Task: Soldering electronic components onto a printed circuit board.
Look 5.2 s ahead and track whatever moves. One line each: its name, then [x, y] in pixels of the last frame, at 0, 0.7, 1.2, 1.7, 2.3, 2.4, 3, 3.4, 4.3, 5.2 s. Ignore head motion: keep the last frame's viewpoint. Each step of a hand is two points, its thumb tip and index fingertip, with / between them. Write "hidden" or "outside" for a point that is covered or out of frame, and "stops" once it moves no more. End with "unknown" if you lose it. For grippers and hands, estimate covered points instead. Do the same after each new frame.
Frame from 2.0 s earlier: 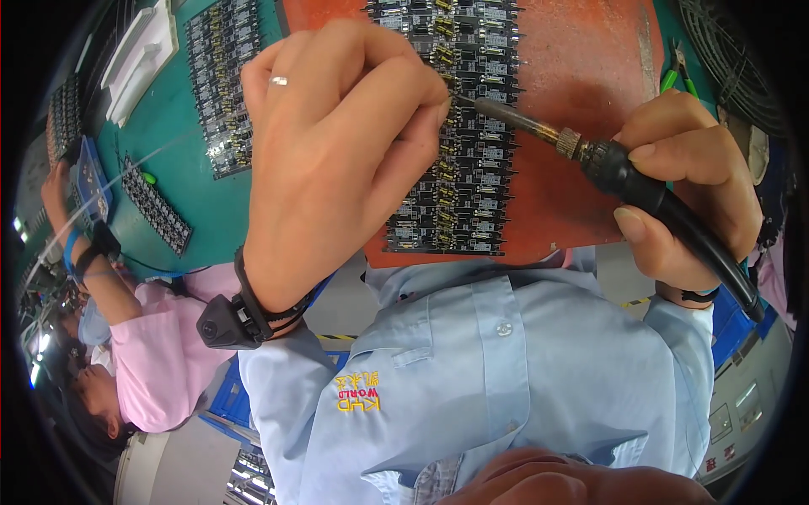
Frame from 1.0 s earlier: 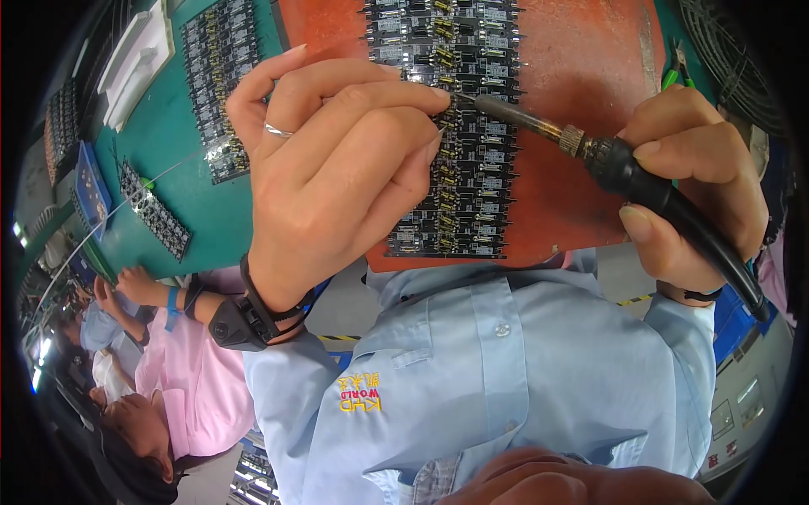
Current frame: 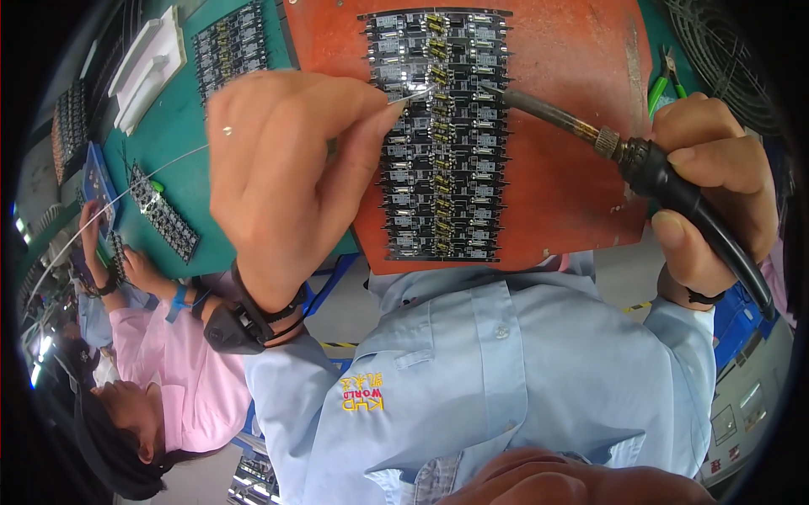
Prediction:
black-handled soldering iron: [646, 168] [593, 108] [583, 107] [584, 114] [587, 111] [594, 112] [587, 110] [600, 108] [599, 106] [638, 78]
thin silver solder wire: [167, 164] [154, 133] [173, 114] [177, 119] [183, 129] [183, 127] [182, 122] [180, 126] [186, 133] [160, 92]
left hand: [367, 98]/[358, 95] [376, 81]/[375, 71] [390, 78]/[391, 68] [392, 80]/[397, 68] [399, 86]/[406, 78] [399, 84]/[406, 76] [402, 80]/[405, 74] [404, 78]/[412, 72] [413, 59]/[424, 56] [367, 39]/[362, 27]
right hand: [652, 230]/[673, 149] [617, 173]/[622, 95] [612, 167]/[615, 96] [610, 167]/[612, 101] [611, 165]/[618, 100] [613, 163]/[620, 95] [611, 164]/[614, 94] [622, 166]/[629, 96] [625, 163]/[626, 92] [660, 156]/[672, 70]

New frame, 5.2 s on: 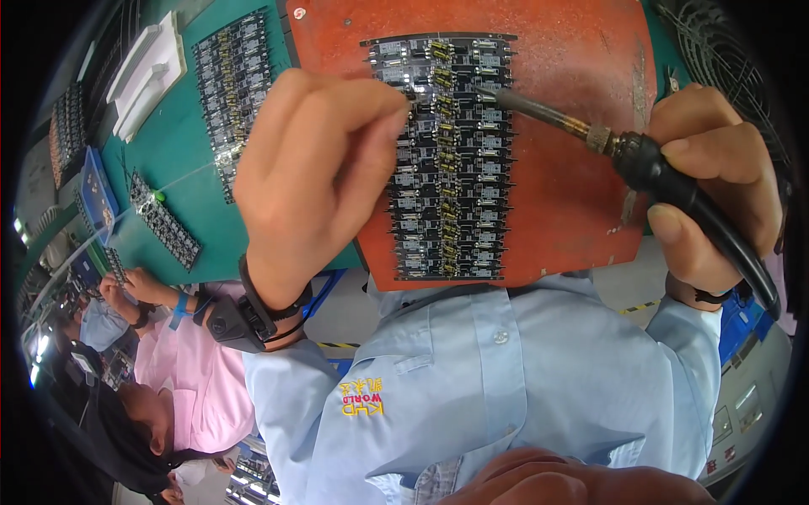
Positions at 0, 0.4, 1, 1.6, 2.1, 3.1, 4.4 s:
black-handled soldering iron: [638, 162] [594, 163] [583, 170] [616, 179] [600, 141] [599, 131] [602, 130]
thin silver solder wire: [177, 179] [180, 197] [195, 190] [194, 196] [185, 179] [189, 132] [192, 138]
left hand: [378, 109]/[373, 104] [395, 147]/[394, 150] [406, 142]/[403, 148] [417, 138]/[416, 144] [411, 126]/[416, 128] [404, 90]/[417, 80] [417, 89]/[420, 91]
right hand: [647, 237]/[674, 156] [612, 230]/[625, 153] [602, 223]/[612, 162] [625, 240]/[646, 171] [627, 193]/[630, 129] [625, 181]/[626, 117] [627, 179]/[629, 116]

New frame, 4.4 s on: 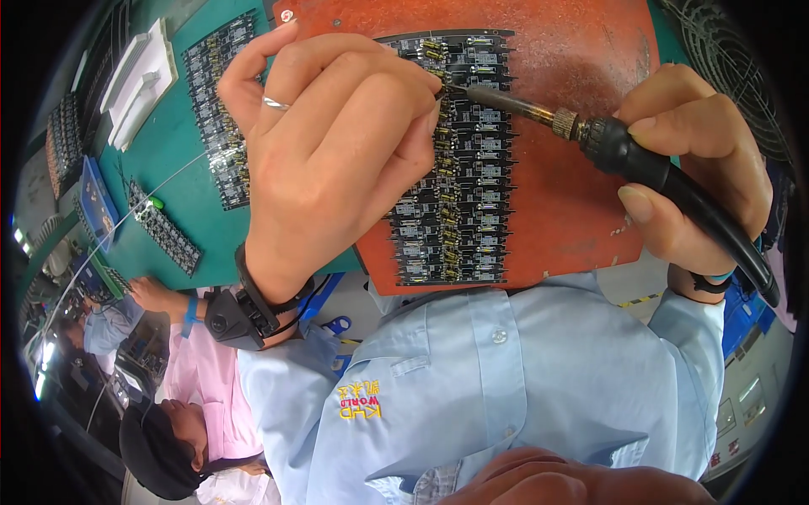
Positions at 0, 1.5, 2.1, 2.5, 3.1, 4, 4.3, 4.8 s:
black-handled soldering iron: [607, 144] [679, 128] hidden hidden hidden outside outside outside
thin silver solder wire: [169, 178] [125, 153] hidden hidden hidden [94, 375] [100, 370] [108, 367]
black circuit board panel: [445, 164] [445, 164] [445, 164] [445, 164] [388, 379] [334, 409] stops
left hand: [402, 103]/[404, 108] [353, 90]/[350, 84] unknown
right hand: [633, 198]/[637, 130] [693, 231]/[715, 118] unknown

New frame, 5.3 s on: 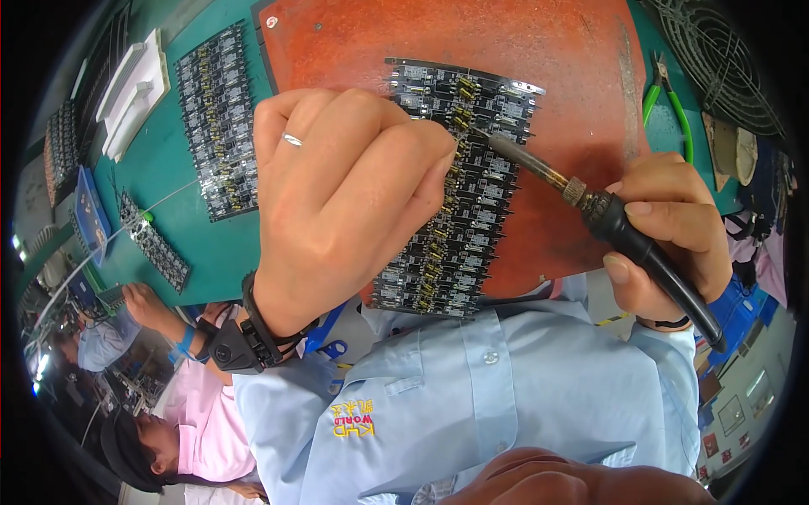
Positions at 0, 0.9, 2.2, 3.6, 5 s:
black-handled soldering iron: [604, 216] [612, 214] [627, 213] [660, 167] [658, 159]
thin silver solder wire: [164, 198] [169, 185] [168, 185] [139, 118] hidden
left hand: [418, 148]/[433, 137] [431, 140]/[445, 132] [440, 156]/[449, 166] [454, 83]/[478, 69] unknown
right hand: [602, 274]/[635, 210] [612, 271]/[642, 207] [624, 273]/[655, 205] [667, 228]/[689, 157] [665, 225]/[685, 149]

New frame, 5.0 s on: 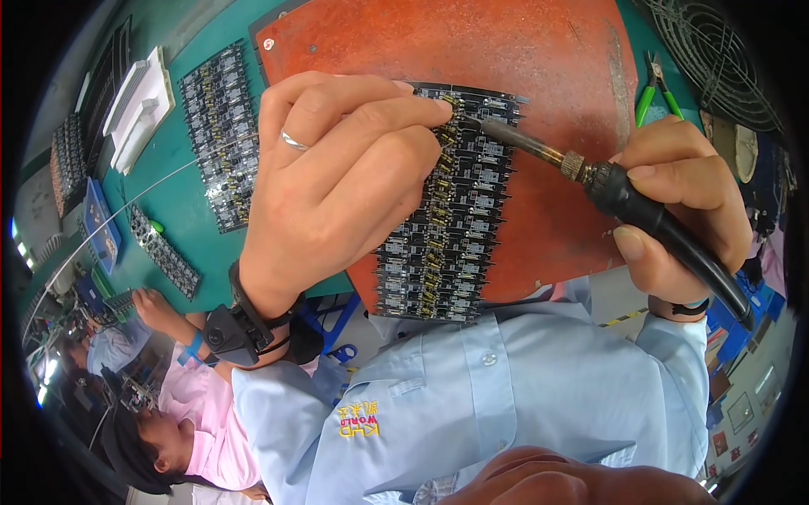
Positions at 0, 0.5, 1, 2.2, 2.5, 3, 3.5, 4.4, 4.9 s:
black-handled soldering iron: [608, 188] [611, 189] hidden [597, 183] [594, 174] [637, 191] [785, 277] [699, 492] outside
thin silver solder wire: hidden [163, 175] [164, 163] [169, 158] [185, 147] [176, 178] hidden hidden hidden
black circuit board panel: [440, 207] [440, 207] [440, 207] [440, 207] [440, 207] [440, 207] [440, 207] [440, 207] [477, 182]

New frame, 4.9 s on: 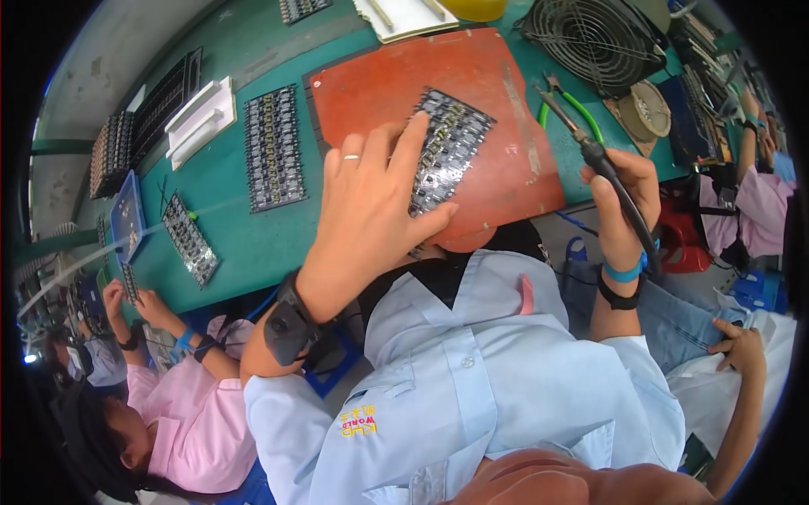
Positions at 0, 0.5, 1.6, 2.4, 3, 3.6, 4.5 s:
black-handled soldering iron: [594, 155] [626, 107] [434, 165] [521, 32] [517, 31] [481, 41] [482, 48]
thin silver solder wire: [190, 216] [293, 58] [119, 233] [352, 64] [315, 26] [345, 23] [373, 30]
black circuit board panel: [434, 158] [466, 163] [456, 169] stops
left hand: [439, 203]/[423, 118] [526, 197]/[570, 121] [425, 250]/[422, 237] [484, 77]/[483, 61] [427, 46]/[425, 40] [418, 51]/[420, 40] [430, 58]/[433, 51]
right hand: [597, 178]/[607, 147] [622, 126]/[620, 85] [448, 232]/[436, 154] [533, 61]/[520, 22] [527, 54]/[514, 31] [490, 49]/[489, 34] [492, 56]/[487, 43]

